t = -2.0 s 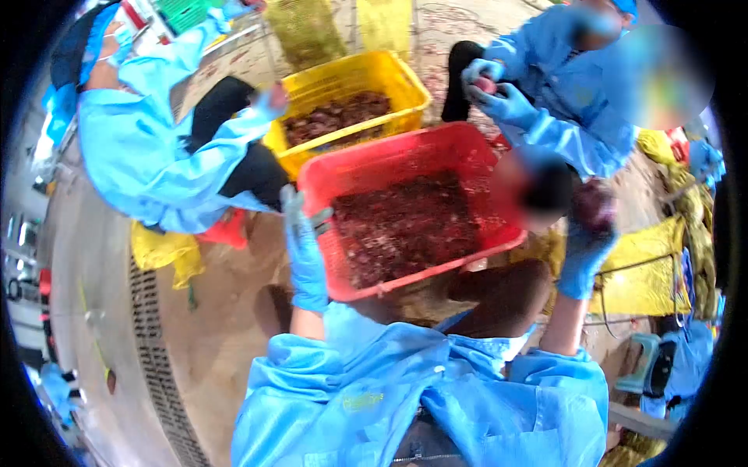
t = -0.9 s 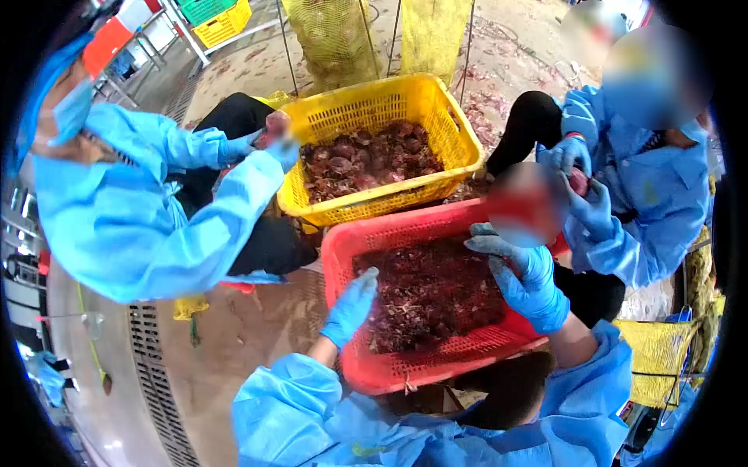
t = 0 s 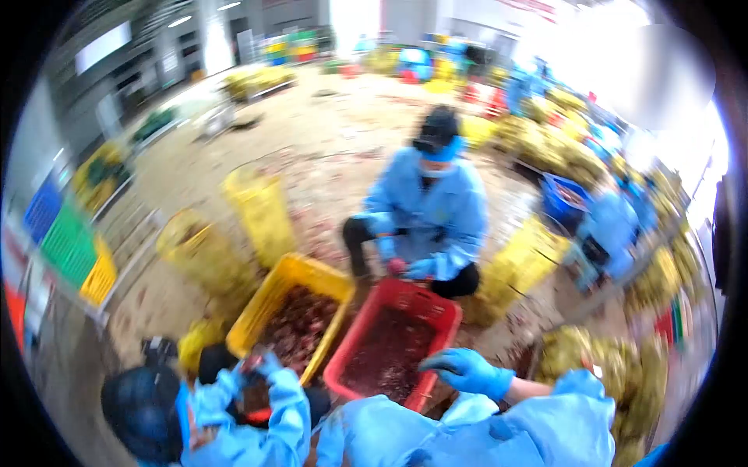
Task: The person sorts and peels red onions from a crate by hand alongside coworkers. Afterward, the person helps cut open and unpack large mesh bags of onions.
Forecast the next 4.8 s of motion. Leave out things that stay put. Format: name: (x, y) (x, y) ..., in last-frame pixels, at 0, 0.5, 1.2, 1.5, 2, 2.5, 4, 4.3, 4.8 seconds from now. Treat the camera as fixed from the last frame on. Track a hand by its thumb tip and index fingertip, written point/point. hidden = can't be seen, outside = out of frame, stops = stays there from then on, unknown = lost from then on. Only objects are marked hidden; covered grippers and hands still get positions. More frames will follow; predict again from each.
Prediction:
curved knife with red handle: hidden (596, 364) (596, 364) (596, 364) (596, 364) (596, 364) (598, 361) (574, 428) outside
left hand: (342, 402)/(347, 397) (406, 377)/(406, 375) (442, 346)/(441, 352) (487, 351)/(484, 357) (449, 347)/(446, 352) (527, 381)/(524, 384) (550, 372)/(541, 371) (577, 362)/(575, 357) (592, 366)/(595, 349)
right hand: (439, 373)/(426, 367) (552, 379)/(548, 369) outside outside outside outside (580, 368)/(581, 369) (555, 435)/(556, 435) outside

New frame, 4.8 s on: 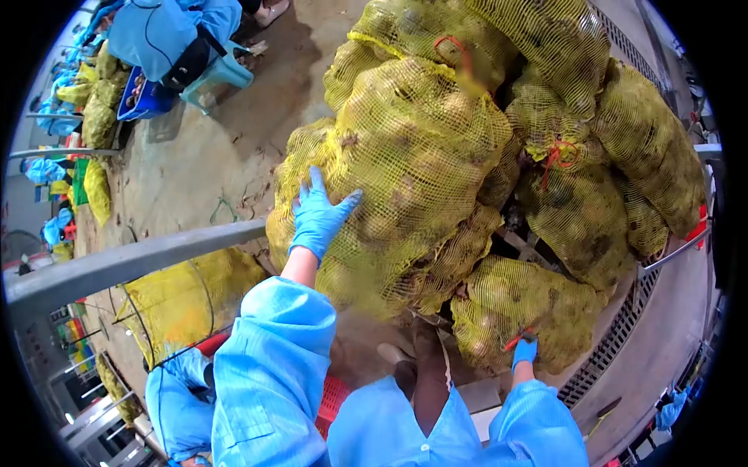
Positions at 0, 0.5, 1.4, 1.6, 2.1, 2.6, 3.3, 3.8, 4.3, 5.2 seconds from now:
red plastic crate: (331, 403) (331, 403) (331, 403) (331, 403) (331, 403) (331, 403) (275, 427) (298, 391) (330, 345) (330, 345)
torn yellow mesh bag of onions: (403, 169) (407, 161) (411, 181) (422, 207) (444, 243) (427, 255) (359, 321) (383, 313) (378, 339) (399, 287)
left hand: (354, 197)/(316, 171) (352, 206)/(325, 191) (341, 242)/(333, 232) (352, 288)/(344, 276) (427, 294)/(428, 286) (384, 327)/(382, 298) (312, 428)/(312, 425) (352, 392)/(343, 384) (357, 432)/(383, 417) (363, 401)/(370, 392)
right hand: (521, 338)/(526, 332) (472, 90)/(475, 75) (513, 151)/(514, 144) (541, 229)/(541, 219) (513, 352)/(511, 346) (476, 384)/(469, 378) (419, 403)/(408, 392) (437, 394)/(423, 384) (409, 418)/(397, 404) (491, 368)/(494, 356)

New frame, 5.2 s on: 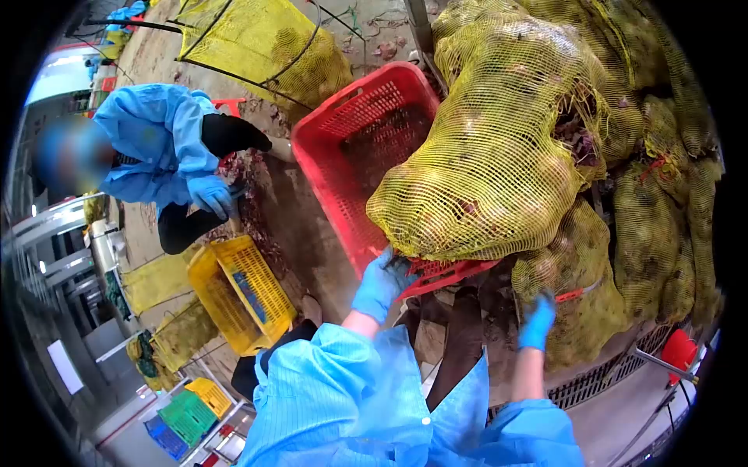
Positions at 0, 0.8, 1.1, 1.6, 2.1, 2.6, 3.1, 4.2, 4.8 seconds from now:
curved knife with red handle: (577, 292) (544, 310) (457, 307) (427, 294) (385, 282) (411, 290) (409, 289) (427, 273) (410, 278)
torn yellow mesh bag of onions: (497, 152) (495, 163) (501, 159) (507, 149) (503, 153) (502, 150) (504, 148) (509, 157) (508, 139)
left hand: (389, 247)/(401, 242) (415, 267)/(419, 262) (414, 276)/(418, 275) (415, 276)/(419, 268) (417, 275)/(421, 268) (414, 279)/(416, 275) (417, 280)/(420, 272) (428, 280)/(428, 277) (399, 349)/(400, 342)
right hand: (537, 294)/(541, 286) (542, 309)/(549, 293) (464, 319)/(472, 301) (436, 294)/(442, 290) (410, 294)/(417, 289) (435, 303)/(453, 299) (425, 288)/(438, 283) (456, 279)/(465, 271) (426, 284)/(436, 275)

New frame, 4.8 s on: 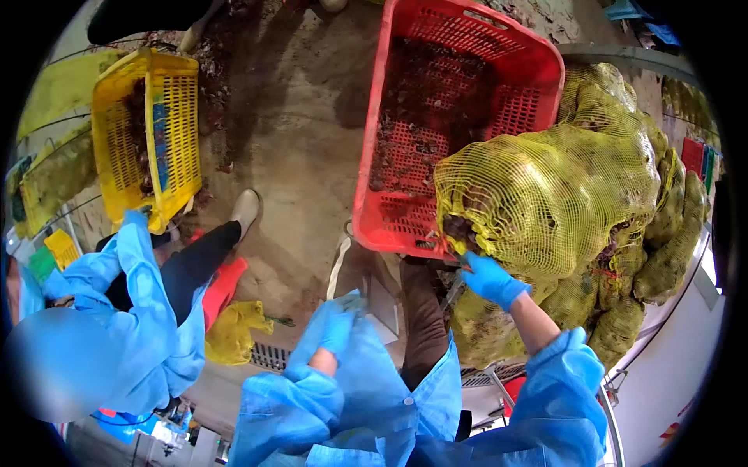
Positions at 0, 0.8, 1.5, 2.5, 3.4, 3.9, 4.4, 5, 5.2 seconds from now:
curved knife with red handle: (465, 264) (460, 260) (595, 316) (520, 327) stops
torn yellow mesh bag of onions: (543, 198) (543, 198) (543, 198) (543, 156) (528, 177) (534, 178) (541, 192) (485, 161) (461, 157)
left hand: (358, 307)/(358, 297) (303, 308)/(300, 296) (498, 273)/(498, 255) (650, 207)/(655, 176) (618, 238)/(628, 205) (635, 258)/(619, 263) (613, 311)/(623, 316) outside outside
right hand: (451, 265)/(455, 257) (455, 269)/(462, 264) (591, 299)/(589, 298) (547, 304)/(550, 302) (645, 213)/(652, 212) (646, 241)/(636, 238) (608, 378)/(606, 363) outside outside

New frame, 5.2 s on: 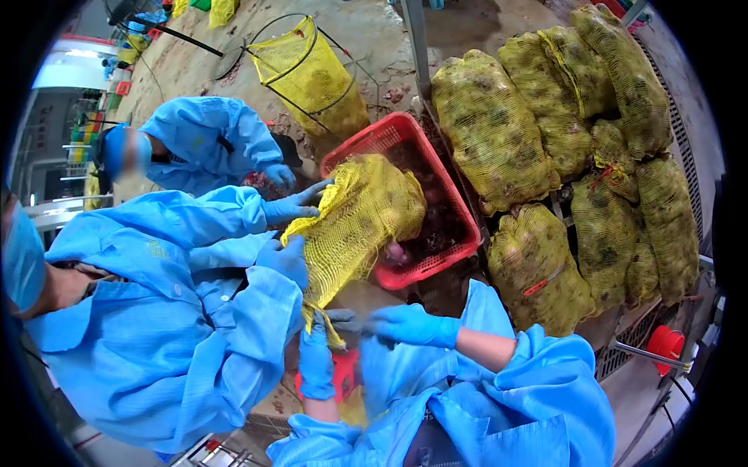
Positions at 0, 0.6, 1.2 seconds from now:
torn yellow mesh bag of onions: (360, 222) (345, 218) (266, 196)
left hand: (316, 310)/(341, 308) (289, 333)/(309, 359) (195, 400)/(203, 393)
right hand: (369, 326)/(367, 331) (325, 247)/(314, 262) (247, 251)/(247, 282)

